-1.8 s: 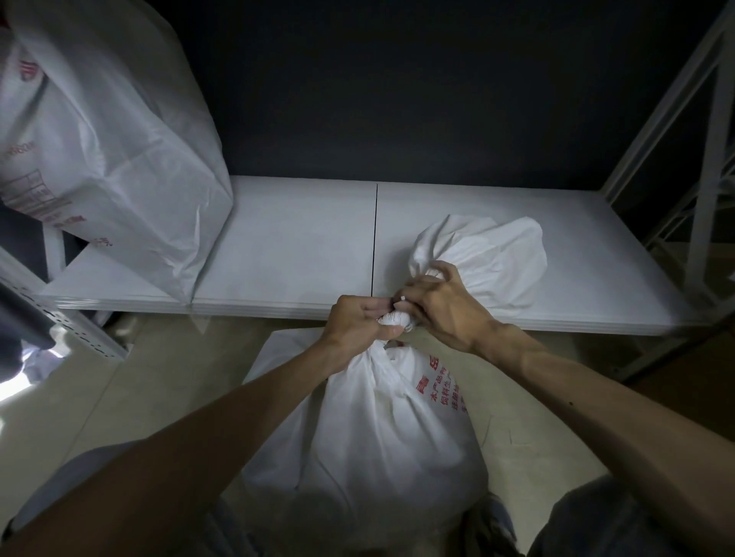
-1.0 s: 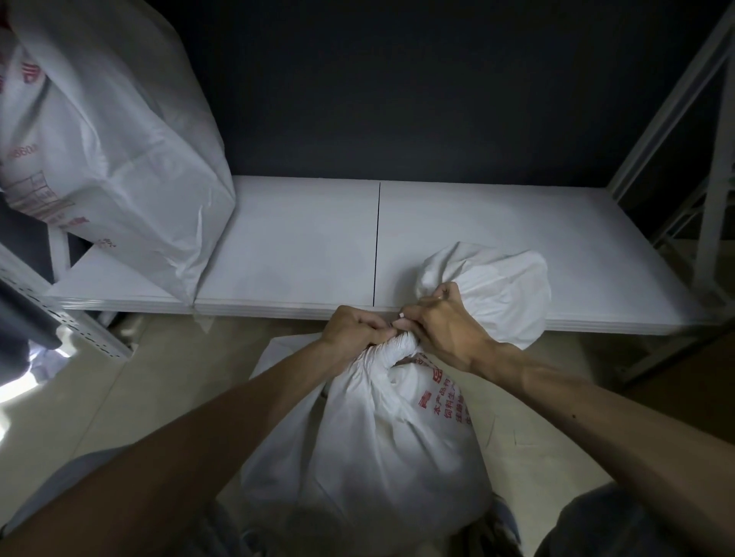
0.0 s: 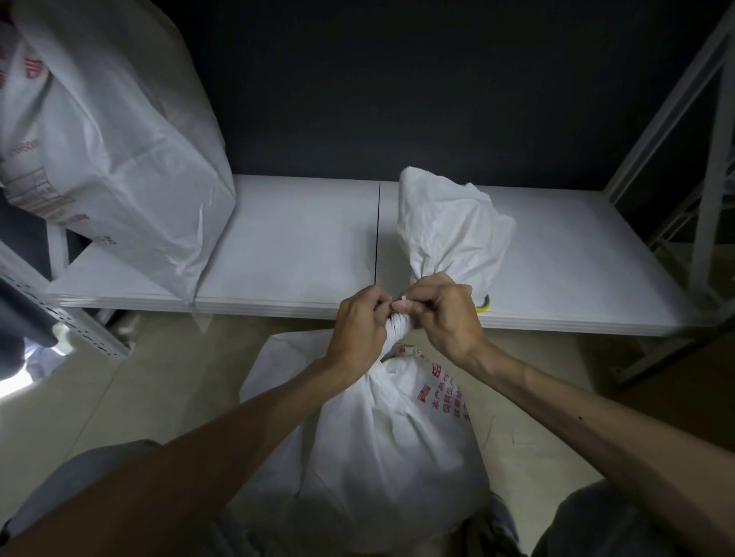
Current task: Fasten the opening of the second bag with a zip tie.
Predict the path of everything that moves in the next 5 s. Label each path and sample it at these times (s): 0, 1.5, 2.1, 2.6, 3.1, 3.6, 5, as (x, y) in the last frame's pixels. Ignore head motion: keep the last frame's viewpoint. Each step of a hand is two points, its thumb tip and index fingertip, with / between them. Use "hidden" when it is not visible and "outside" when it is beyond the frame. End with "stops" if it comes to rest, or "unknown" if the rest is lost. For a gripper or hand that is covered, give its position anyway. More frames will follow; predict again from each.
left hand: (380, 302)/(381, 310) (380, 312)/(383, 313) (384, 314)/(384, 315) (391, 312)/(387, 321) stops
right hand: (394, 300)/(393, 307) (395, 308)/(392, 306) (406, 305)/(405, 309) (408, 312)/(403, 310) (399, 317)/(397, 314) stops

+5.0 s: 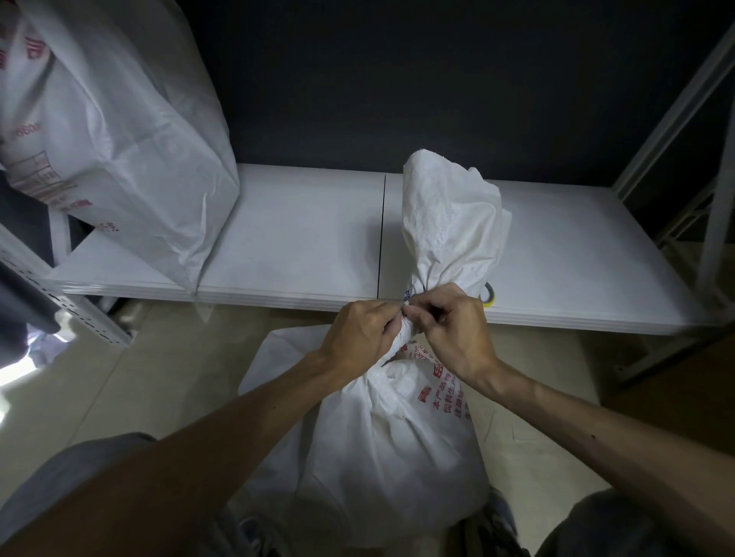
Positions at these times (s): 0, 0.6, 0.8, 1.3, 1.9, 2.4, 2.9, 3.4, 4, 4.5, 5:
left hand: (394, 308)/(391, 319) (398, 305)/(393, 318) (396, 308)/(389, 323) (397, 307)/(391, 323) (395, 308)/(389, 325) (397, 312)/(393, 321) (407, 304)/(405, 311) (410, 291)/(399, 293) (398, 284)/(377, 269) (408, 309)/(407, 300) (406, 311)/(399, 311)
right hand: (408, 307)/(404, 308) (410, 307)/(407, 306) (410, 308)/(408, 309) (410, 310)/(405, 311) (409, 310)/(407, 311) (413, 301)/(409, 307) (421, 307)/(417, 309) (422, 299)/(420, 317) (417, 303)/(418, 314) (417, 306)/(413, 311) (417, 311)/(413, 317)

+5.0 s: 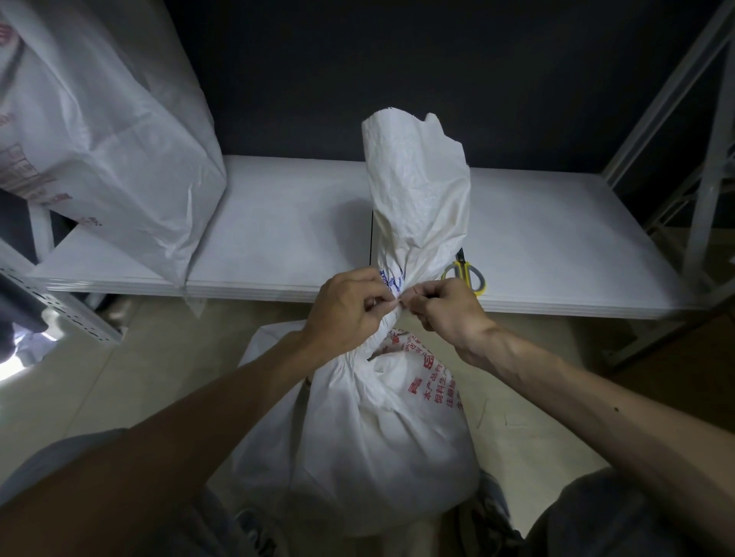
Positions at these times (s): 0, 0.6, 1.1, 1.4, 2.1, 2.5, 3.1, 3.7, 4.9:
left hand: (395, 300)/(389, 301) (393, 297)/(389, 300) (390, 299)/(393, 304) (392, 302)/(394, 306) (404, 310)/(392, 298) (417, 305)/(386, 316) (411, 306)/(382, 318) (397, 308)/(387, 314) (393, 304)/(389, 307)
right hand: (406, 300)/(402, 306) (405, 298)/(404, 307) (403, 293)/(402, 321) (401, 297)/(408, 320) (404, 304)/(417, 312) (407, 302)/(422, 309) (405, 301)/(411, 318) (404, 302)/(406, 322) (400, 300)/(404, 322)

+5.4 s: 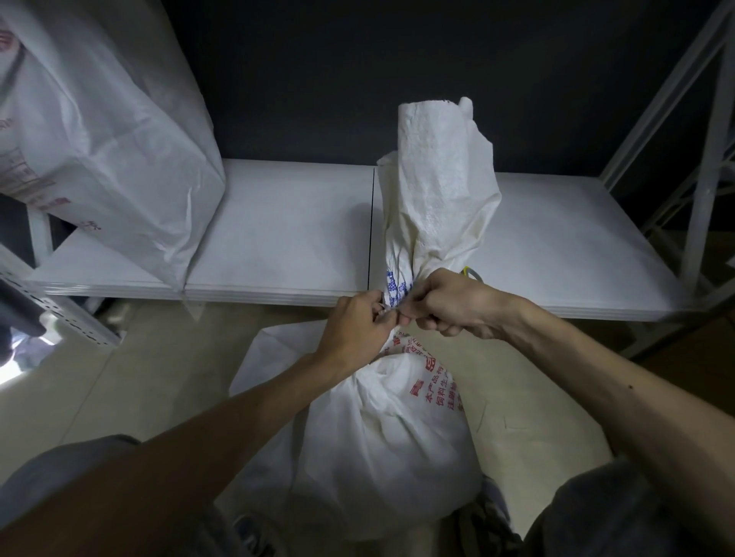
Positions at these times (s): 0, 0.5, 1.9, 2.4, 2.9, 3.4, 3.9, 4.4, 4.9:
left hand: (393, 308)/(382, 315) (400, 313)/(392, 317) (398, 311)/(394, 320) (403, 320)/(392, 323) (407, 310)/(369, 256) (400, 302)/(386, 252) (400, 316)/(397, 265) (410, 319)/(422, 293) (417, 358)/(410, 345)
right hand: (404, 310)/(405, 325) (392, 307)/(392, 320) (403, 317)/(405, 331) (393, 308)/(390, 316) (398, 300)/(408, 310) (402, 294)/(408, 317) (405, 305)/(410, 312) (412, 307)/(419, 308) (414, 309)/(421, 307)

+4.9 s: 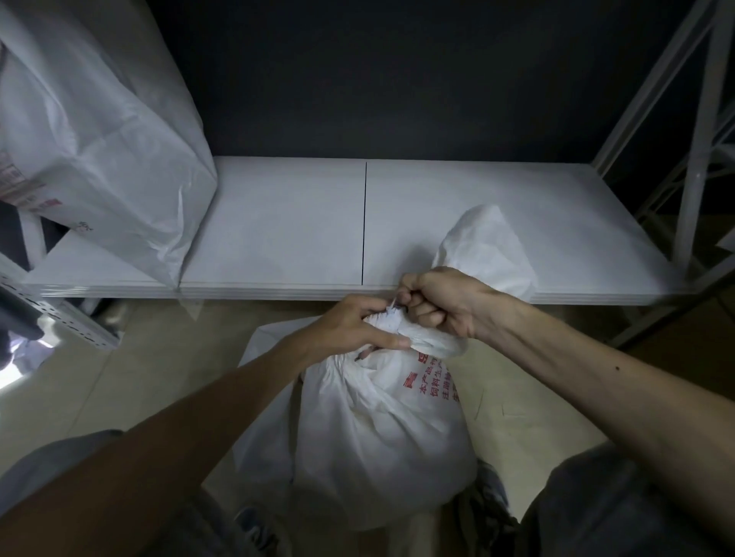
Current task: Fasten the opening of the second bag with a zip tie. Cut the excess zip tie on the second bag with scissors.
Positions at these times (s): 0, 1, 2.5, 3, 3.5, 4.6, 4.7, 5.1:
white woven sack with red print: (372, 388) (375, 392) (381, 383) (378, 371) (378, 372) (362, 392) stops
white zip tie: (393, 303) (380, 292) (372, 265) (378, 264) (379, 265) hidden hidden (355, 264)
yellow-handled scissors: (461, 258) (461, 258) (461, 258) (450, 243) (448, 247) (407, 235) (408, 242) (416, 269)
left hand: (409, 346)/(402, 334) (405, 325)/(376, 334) (402, 287)/(389, 296) (402, 278)/(389, 287) (401, 281)/(387, 290) (381, 288)/(367, 295) (379, 287)/(367, 295) (385, 285)/(366, 291)
right hand: (405, 298)/(411, 296) (398, 321)/(404, 312) (409, 283)/(410, 302) (451, 263)/(458, 263) (453, 266)/(463, 266) (396, 248)/(422, 267) (401, 254)/(427, 274) (408, 284)/(434, 293)

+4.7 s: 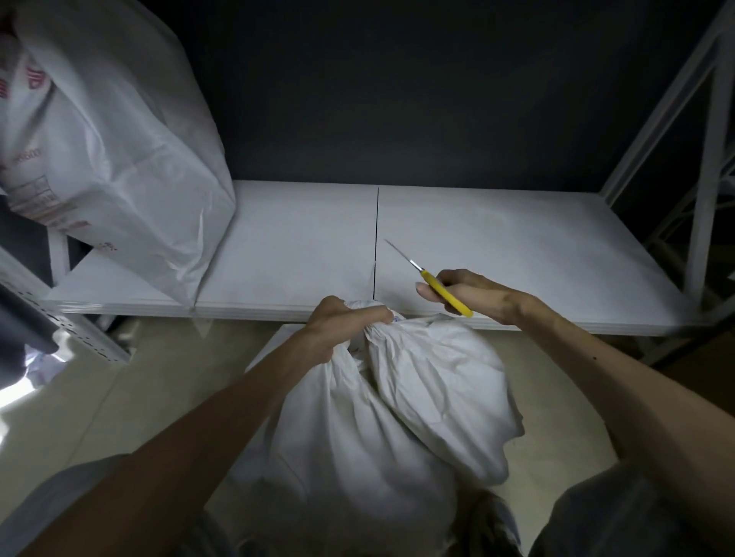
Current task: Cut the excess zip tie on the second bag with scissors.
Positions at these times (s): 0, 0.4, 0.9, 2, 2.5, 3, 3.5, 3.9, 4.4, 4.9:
white woven sack with red print: (373, 419) (373, 418) (373, 416) (377, 419) (378, 420) (377, 419) (378, 419) (375, 412) (377, 395) (375, 390)
yellow-handled scissors: (428, 278) (432, 304) (443, 301) (413, 306) (413, 306) (414, 306) (417, 294) (446, 267) (465, 282) (458, 281)
left hand: (392, 314)/(379, 321) (398, 312)/(379, 317) (393, 311)/(374, 319) (404, 312)/(388, 318) (404, 312)/(387, 317) (404, 322)/(389, 320) (403, 320)/(387, 322) (409, 309)/(380, 317) (407, 301)/(377, 312) (407, 301)/(383, 313)
right hand: (415, 282)/(439, 302) (422, 313)/(447, 321) (426, 309)/(459, 314) (397, 314)/(428, 322) (398, 314)/(425, 323) (413, 319)/(433, 326) (413, 302)/(440, 312) (450, 284)/(461, 286) (461, 288)/(472, 298) (460, 289)/(469, 291)

